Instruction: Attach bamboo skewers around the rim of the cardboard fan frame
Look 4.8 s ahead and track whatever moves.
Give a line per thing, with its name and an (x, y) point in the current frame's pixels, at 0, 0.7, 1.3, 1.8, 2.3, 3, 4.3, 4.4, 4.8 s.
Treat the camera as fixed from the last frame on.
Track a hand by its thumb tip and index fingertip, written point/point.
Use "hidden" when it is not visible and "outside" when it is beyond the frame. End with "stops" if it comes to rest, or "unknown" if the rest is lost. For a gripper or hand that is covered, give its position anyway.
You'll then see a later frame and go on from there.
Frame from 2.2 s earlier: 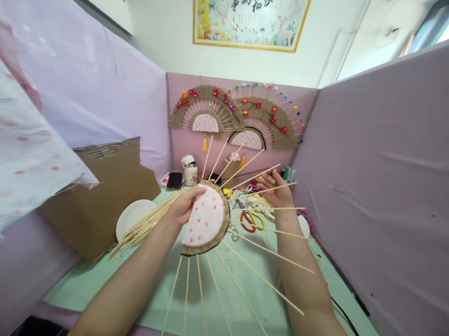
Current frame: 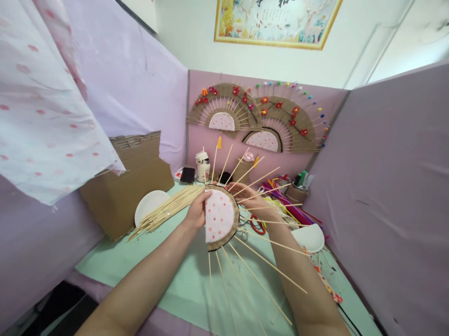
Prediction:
semicircular cardboard fan frame with skewers: (221, 217) (221, 220) (216, 220) (216, 220) (217, 224) (213, 221) (212, 220) (212, 219) (206, 209)
black cord: (240, 213) (239, 215) (237, 220) (238, 219) (238, 216) (236, 205) (252, 191) (251, 191) (234, 208)
left hand: (213, 193)/(215, 188) (213, 198)/(212, 195) (210, 199)/(213, 196) (209, 198)/(213, 196) (215, 205)/(219, 203) (209, 201)/(215, 200) (210, 202)/(217, 199) (208, 200)/(216, 197) (198, 192)/(205, 189)
right hand: (236, 201)/(231, 186) (226, 212)/(220, 206) (228, 202)/(225, 194) (225, 203)/(224, 203) (226, 208)/(218, 203) (239, 204)/(232, 203) (275, 185)/(276, 187) (271, 187)/(273, 190) (243, 220)/(246, 222)

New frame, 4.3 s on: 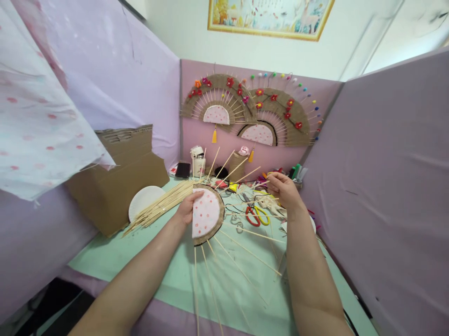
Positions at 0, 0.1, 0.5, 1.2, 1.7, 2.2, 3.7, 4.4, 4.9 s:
semicircular cardboard fan frame with skewers: (207, 214) (206, 213) (200, 203) (202, 206) (203, 207) (203, 210) (198, 200) (199, 200) (200, 192)
black cord: (246, 184) (245, 184) (228, 201) (232, 198) (238, 189) (245, 181) (216, 212) (216, 219) (221, 216)
left hand: (204, 196)/(212, 193) (203, 194)/(210, 191) (192, 187)/(200, 183) (191, 188)/(200, 185) (193, 189)/(202, 187) (196, 190)/(203, 188) (185, 184)/(191, 177) (189, 186)/(197, 182) (199, 189)/(203, 183)
right hand: (268, 177)/(269, 180) (264, 179)/(266, 182) (237, 213)/(240, 214) (242, 206)/(246, 209) (256, 190)/(260, 193) (268, 176)/(269, 178) (222, 224)/(222, 228) (211, 204)/(203, 190) (216, 203)/(210, 192)

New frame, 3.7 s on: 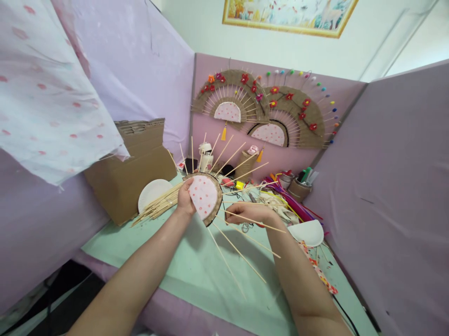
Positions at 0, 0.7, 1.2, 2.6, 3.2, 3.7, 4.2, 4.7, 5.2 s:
semicircular cardboard fan frame with skewers: (206, 196) (207, 196) (208, 188) (206, 187) (206, 188) (202, 185) stops
black cord: (224, 209) (225, 217) (230, 214) (229, 200) (250, 185) (246, 189) (220, 205) (220, 206) (232, 202)
left hand: (194, 180)/(201, 173) (198, 181)/(206, 178) (207, 185)/(211, 179) (204, 188)/(211, 179) (205, 189)/(209, 179) (202, 186)/(204, 176) (200, 184)/(204, 175) (201, 184)/(209, 176) (200, 184)/(205, 176)
right hand: (230, 221)/(229, 225) (220, 201)/(213, 187) (225, 200)/(219, 189) (232, 205)/(225, 206) (275, 180)/(274, 185) (272, 191)/(267, 189) (226, 228)/(222, 232) (225, 232)/(221, 235) (245, 216)/(248, 220)

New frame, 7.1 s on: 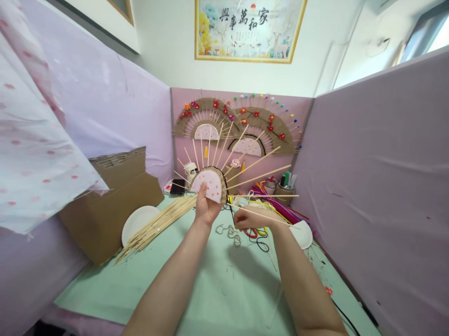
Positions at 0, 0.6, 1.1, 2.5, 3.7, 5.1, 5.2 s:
semicircular cardboard fan frame with skewers: (210, 185) (213, 196) (210, 197) (211, 198) (211, 198) (217, 203) (221, 207)
black cord: (234, 217) (236, 233) (232, 233) (241, 224) (251, 221) (247, 215) (247, 218)
left hand: (205, 182)/(214, 174) (212, 194)/(219, 189) (210, 195)/(216, 190) (211, 197)/(216, 191) (212, 198)/(216, 192) (220, 204)/(223, 200) (224, 207)/(227, 203)
right hand: (238, 227)/(239, 230) (233, 208)/(229, 205) (228, 210)/(225, 209) (244, 205)/(247, 205) (254, 199)/(254, 198) (269, 198)/(266, 193) (261, 196)/(258, 194)

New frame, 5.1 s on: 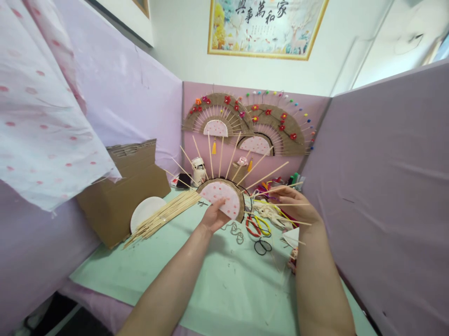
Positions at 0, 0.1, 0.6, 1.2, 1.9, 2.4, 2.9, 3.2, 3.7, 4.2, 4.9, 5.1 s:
semicircular cardboard fan frame with skewers: (223, 199) (227, 203) (223, 214) (227, 218) (218, 210) (216, 209) (215, 208) (213, 206) stops
black cord: (253, 213) (252, 215) (247, 227) (250, 236) (240, 231) (237, 228) (237, 228) (235, 226) (232, 225) (229, 224) stops
left hand: (226, 199)/(229, 196) (229, 203)/(233, 199) (224, 213)/(228, 210) (228, 219)/(232, 215) (220, 210)/(224, 206) (218, 208)/(221, 204) (217, 208)/(221, 203) (215, 206)/(218, 201) (213, 205)/(216, 200) stops
right hand: (277, 198)/(273, 192) (269, 194)/(265, 193) (245, 200)/(242, 201) (242, 205)/(244, 203) (239, 207)/(238, 210) (236, 208)/(236, 210) (236, 206)/(235, 208) (236, 207)/(236, 207) (236, 221)/(233, 222) (230, 217)/(235, 220) (229, 215)/(232, 218) (229, 214)/(228, 214)

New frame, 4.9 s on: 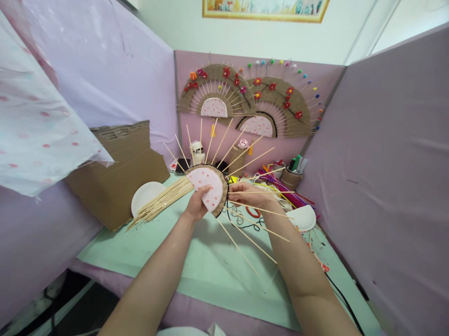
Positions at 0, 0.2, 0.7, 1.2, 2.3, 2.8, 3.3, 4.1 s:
black cord: (228, 205) (227, 206) (229, 206) (232, 202) (232, 204) (234, 200) (247, 193) (259, 186)
right hand: (228, 198)/(232, 201) (229, 197)/(228, 197) (232, 208)/(227, 201) (233, 208)/(234, 207) (234, 208)/(231, 207) (238, 205)/(235, 204) (262, 200)/(263, 202) (287, 194)/(287, 197)

